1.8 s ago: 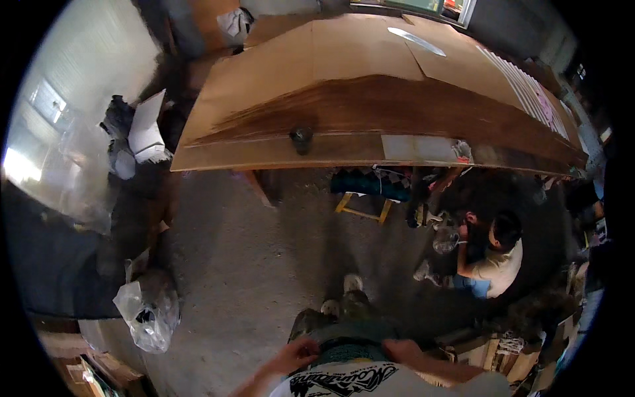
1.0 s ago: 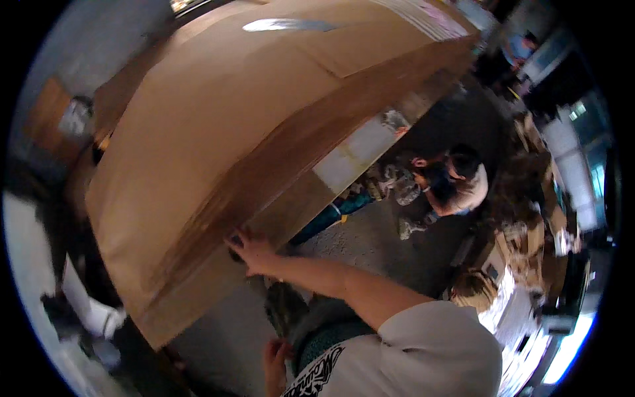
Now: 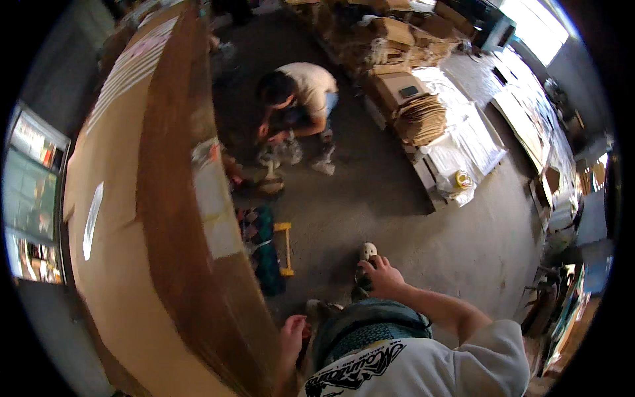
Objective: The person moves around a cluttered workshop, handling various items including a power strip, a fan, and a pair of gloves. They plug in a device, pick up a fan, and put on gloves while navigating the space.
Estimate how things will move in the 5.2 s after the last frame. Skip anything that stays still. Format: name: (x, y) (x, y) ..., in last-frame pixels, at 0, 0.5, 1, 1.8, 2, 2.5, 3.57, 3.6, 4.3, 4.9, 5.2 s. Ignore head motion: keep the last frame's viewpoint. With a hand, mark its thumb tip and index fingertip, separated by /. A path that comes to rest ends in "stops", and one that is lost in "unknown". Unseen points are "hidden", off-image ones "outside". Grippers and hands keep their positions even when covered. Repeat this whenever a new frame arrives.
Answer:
clear glass cup with tea leaves: (365, 278) (449, 179) (424, 91) (393, 31) (397, 35) (430, 93) (440, 152) (440, 153) (435, 156) (441, 152) (438, 144)
left hand: (302, 321)/(304, 318) (335, 250)/(336, 252) (334, 144)/(334, 147) (342, 80)/(343, 82) (338, 86)/(339, 87) (355, 130)/(357, 131) (386, 184)/(382, 184) (385, 185)/(382, 185) (386, 180)/(382, 182) (377, 189)/(373, 190) (382, 185)/(379, 186)
right hand: (369, 294)/(362, 265) (440, 210)/(443, 184) (426, 120)/(429, 105) (392, 52)/(395, 45) (392, 56)/(397, 49) (423, 117)/(434, 112) (431, 166)/(442, 164) (431, 165)/(442, 164) (426, 172)/(437, 169) (433, 167)/(444, 165) (432, 159)/(442, 154)

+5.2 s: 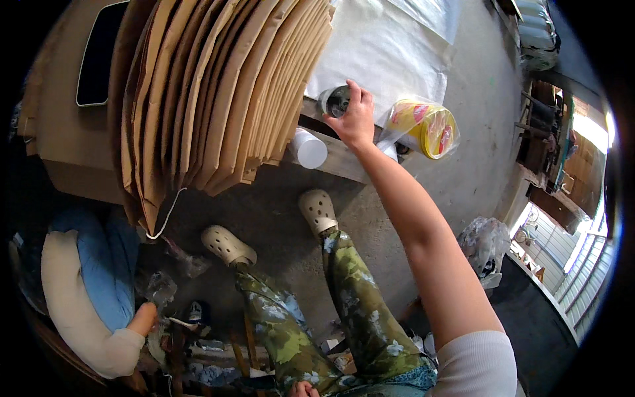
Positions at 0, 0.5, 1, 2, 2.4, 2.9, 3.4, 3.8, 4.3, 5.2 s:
left hand: (313, 386)/(309, 384) (313, 385)/(309, 382) (312, 384)/(309, 381) (285, 383)/(281, 380) (202, 362)/(206, 357) unknown
right hand: (332, 116)/(355, 83) (338, 123)/(357, 84) (326, 112)/(353, 68) (359, 297)/(365, 273) (171, 359)/(165, 335) unknown

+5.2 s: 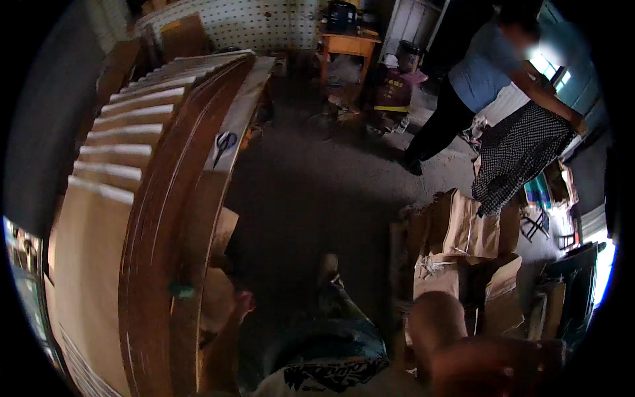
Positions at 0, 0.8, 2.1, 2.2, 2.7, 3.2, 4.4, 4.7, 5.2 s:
left hand: (250, 291)/(252, 293) (263, 178)/(261, 184) (292, 54)/(293, 59) (293, 47)/(295, 51) (296, 35)/(297, 38) (303, 35)/(304, 38) (292, 41)/(293, 43) stops
right hand: outside outside (366, 31)/(369, 32) (367, 34)/(371, 34) (366, 40)/(371, 39) (369, 36)/(371, 35) (378, 31)/(380, 33) (378, 37)/(379, 37) (376, 32)/(376, 30)

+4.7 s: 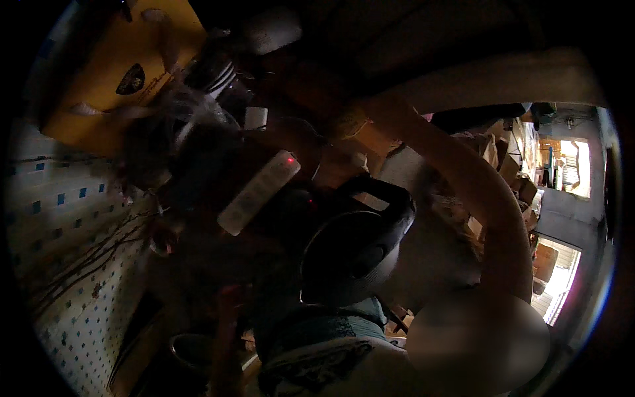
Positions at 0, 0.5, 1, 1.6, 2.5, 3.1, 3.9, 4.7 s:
black electric kettle: (350, 253) (350, 253) (350, 253) (350, 253) (350, 253) (350, 253) (350, 253) (404, 244)
black power cord with plug: hidden hidden hidden hidden hidden hidden (264, 82) (226, 153)
small white plug: (359, 160) (359, 160) (357, 160) (371, 163) (370, 158) (369, 151) stops
left hand: (237, 299)/(236, 292) (228, 292)/(230, 288) (228, 296)/(230, 290) (228, 296)/(230, 292) (245, 258)/(244, 250) (274, 74)/(267, 62) (282, 95)/(296, 48) (236, 172)/(231, 151)
right hand: (372, 118)/(365, 109) (378, 125)/(369, 112) (368, 169)/(362, 155) (367, 167)/(373, 149) (367, 163)/(375, 141) (397, 210)/(405, 194) (393, 204)/(395, 181) (422, 244)/(417, 220)

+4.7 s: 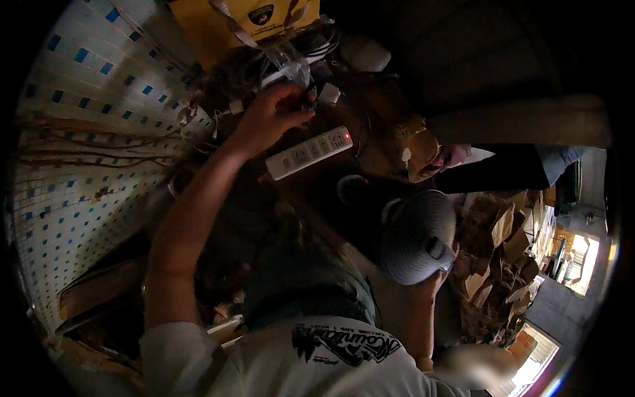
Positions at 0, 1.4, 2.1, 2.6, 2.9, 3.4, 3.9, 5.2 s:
black electric kettle: (419, 238) (468, 319) (451, 350) (457, 367) (456, 374) (461, 377) (461, 380) outside
left hand: (311, 114)/(311, 101) (430, 315)/(424, 312) (445, 342)/(439, 345) (451, 344)/(447, 345) (455, 356)/(451, 356) (461, 362)/(457, 360) (461, 364)/(458, 362) (443, 382)/(441, 379)
right hand: (434, 244)/(432, 227) (446, 332)/(449, 333) (454, 361)/(450, 364) (464, 373)/(461, 377) (462, 376)/(458, 380) (467, 377)/(464, 381) (467, 380)/(463, 385) (450, 394)/(444, 396)

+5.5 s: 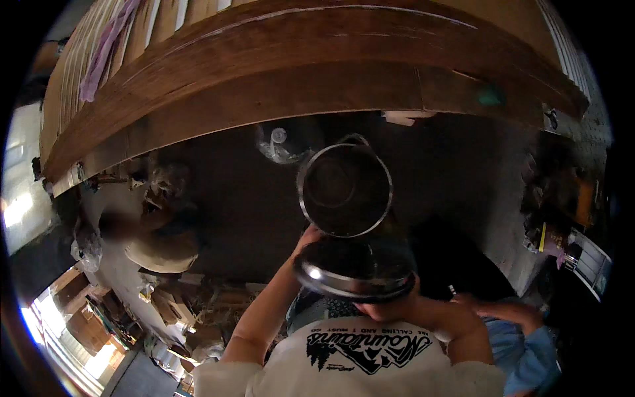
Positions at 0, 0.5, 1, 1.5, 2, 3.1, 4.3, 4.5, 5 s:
black electric kettle: (345, 195) (371, 198) (385, 195) (488, 207) (546, 219) (594, 224) (598, 212) (599, 208) (600, 201)
left hand: (330, 236)/(331, 224) (343, 221)/(346, 214) (346, 210)/(350, 210) (433, 205)/(433, 211) (516, 218)/(513, 224) (588, 188)/(584, 187) (595, 187)/(596, 191) stops
right hand: (358, 300)/(348, 276) (359, 307)/(354, 289) (389, 278)/(393, 268) (530, 247)/(543, 242) (552, 251)/(550, 251) (592, 228)/(590, 228) (600, 206)/(599, 206) (602, 203)/(600, 204) (602, 197)/(601, 199)

